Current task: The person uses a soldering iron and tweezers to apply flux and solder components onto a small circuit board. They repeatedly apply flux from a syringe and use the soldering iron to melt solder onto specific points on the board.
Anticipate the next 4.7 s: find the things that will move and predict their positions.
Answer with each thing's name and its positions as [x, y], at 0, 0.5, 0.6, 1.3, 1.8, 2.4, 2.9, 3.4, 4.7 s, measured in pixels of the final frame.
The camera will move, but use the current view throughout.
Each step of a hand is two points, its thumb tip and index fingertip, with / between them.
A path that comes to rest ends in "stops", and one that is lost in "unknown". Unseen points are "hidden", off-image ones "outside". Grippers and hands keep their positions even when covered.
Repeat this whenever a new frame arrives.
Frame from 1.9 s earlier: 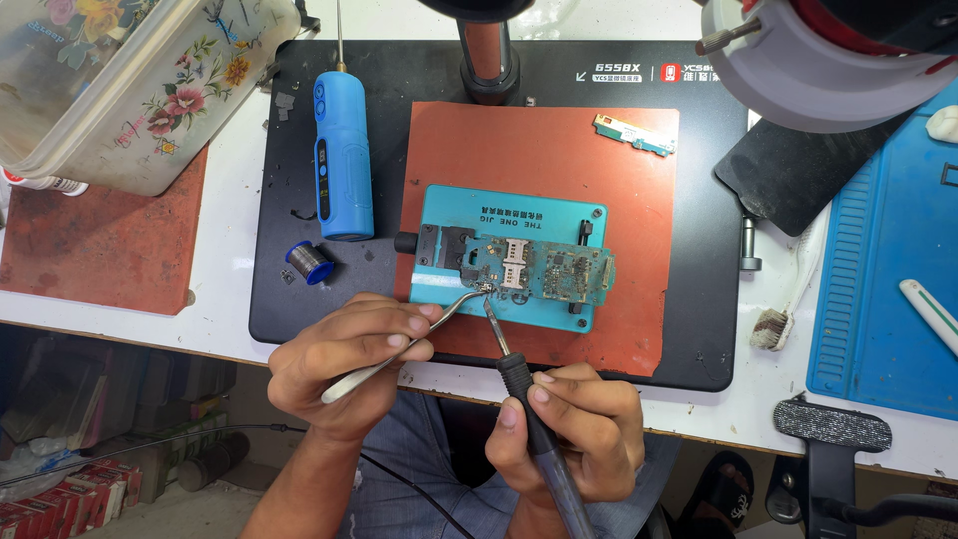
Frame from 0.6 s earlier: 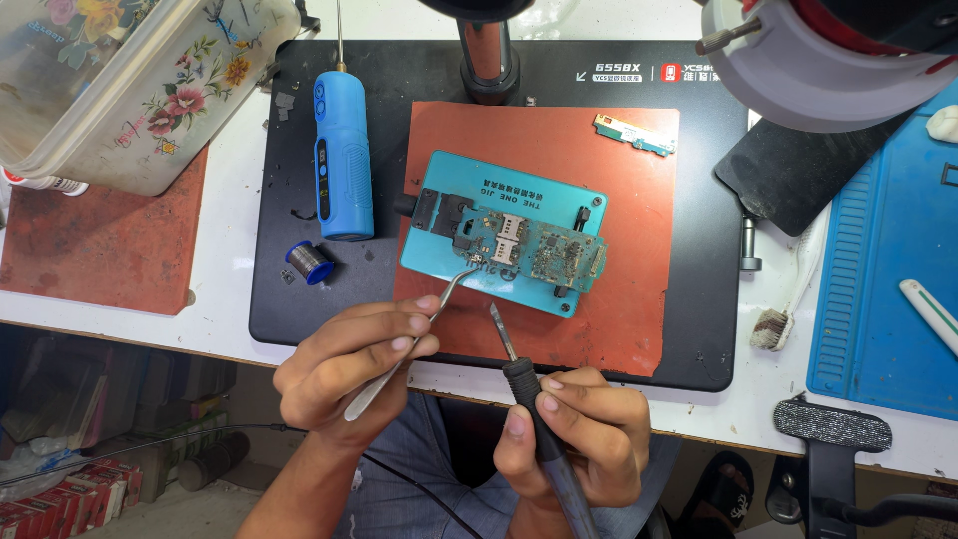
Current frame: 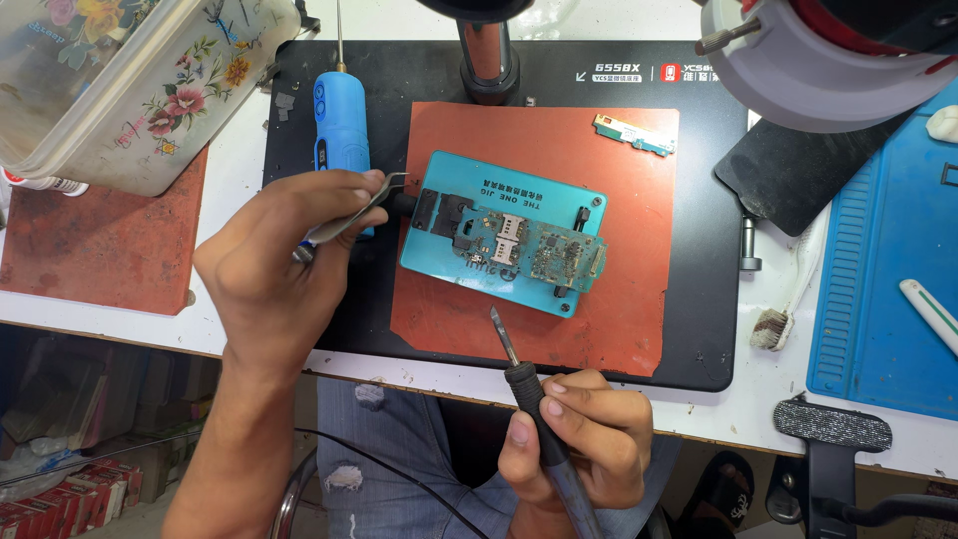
curved metal tweezers: [350, 219] [366, 259] [370, 279] [384, 343] [409, 314] [404, 325] [395, 325] stops
black-handled soldering iron: [545, 428] [546, 429] [545, 428] [540, 419] [532, 407] stops
turquoise jig with clamped circuit board: [503, 235] [501, 240] [504, 245] [502, 257] stops
left hand: [373, 204]/[353, 194] [376, 250]/[367, 244] [380, 271]/[372, 266] [419, 329]/[378, 320] [440, 312]/[403, 302] [437, 326]/[396, 314] [425, 325]/[388, 311] stops
right hand: [523, 413]/[557, 408] [526, 416]/[557, 411] [526, 416]/[559, 412] [519, 403]/[552, 400] [510, 377]/[543, 378] [504, 373]/[539, 371] [503, 378]/[535, 376] [511, 382]/[541, 381] [516, 375]/[545, 375]

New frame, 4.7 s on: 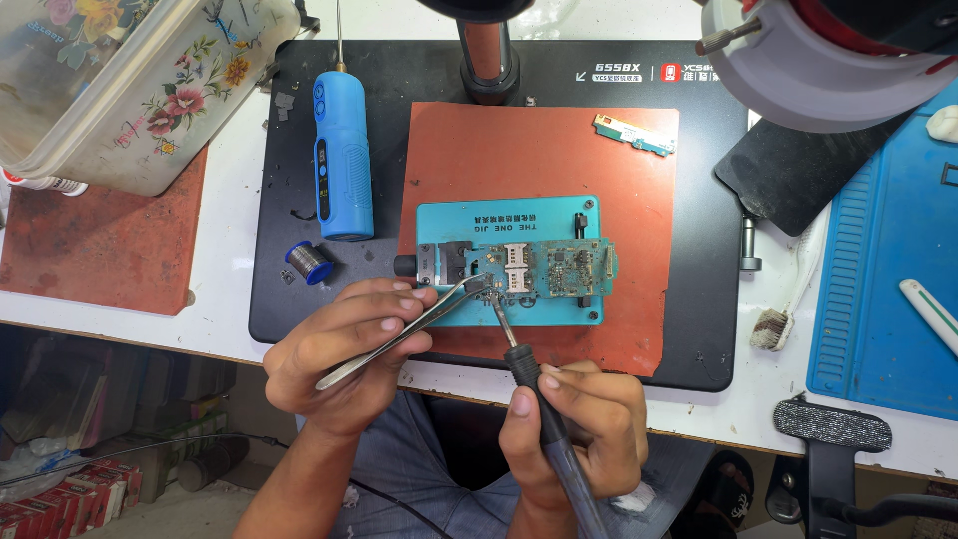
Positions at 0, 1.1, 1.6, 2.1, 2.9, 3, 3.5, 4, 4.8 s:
curved metal tweezers: [398, 337] [396, 334] [397, 336] [380, 331] stops
left hand: [430, 336]/[387, 319] [421, 334]/[380, 320] [425, 334]/[390, 320] [405, 336]/[371, 317] stops

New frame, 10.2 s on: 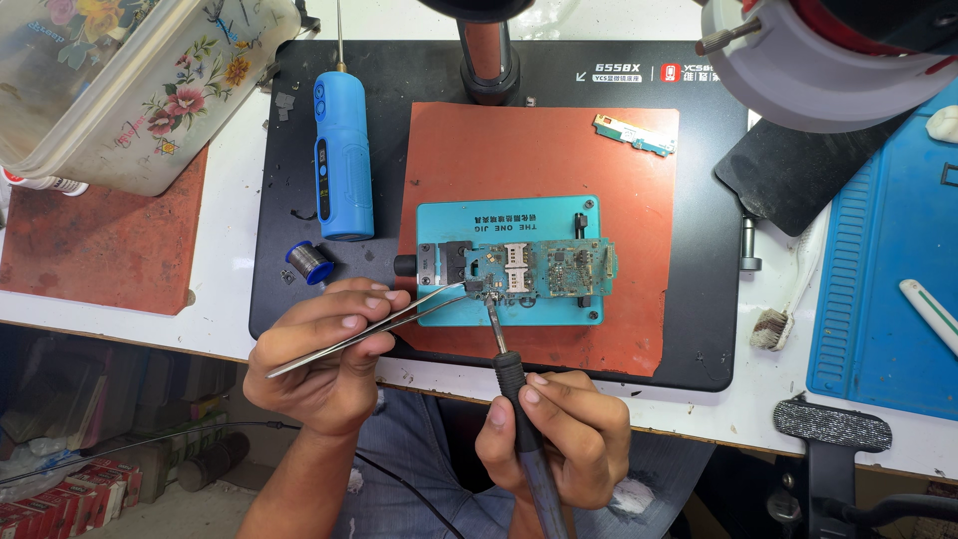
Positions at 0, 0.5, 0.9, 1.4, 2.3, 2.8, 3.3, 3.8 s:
curved metal tweezers: [365, 332] [360, 328] [353, 329] [320, 329] stops
black-handled soldering iron: [522, 419] [520, 422] [530, 427] [513, 443] stops
flux syringe: hidden [792, 438] [639, 252] [555, 233] [552, 246] [571, 277] stops
left hand: [384, 338]/[348, 317] [377, 332]/[342, 314] [364, 338]/[330, 317] [323, 340]/[298, 326] stops
right hand: [503, 395]/[533, 394] [505, 391]/[538, 389] [606, 244]/[601, 251] [522, 239]/[541, 243] [513, 260]/[536, 255] [531, 299]/[540, 256] [540, 293]/[544, 256] [545, 293]/[548, 261]

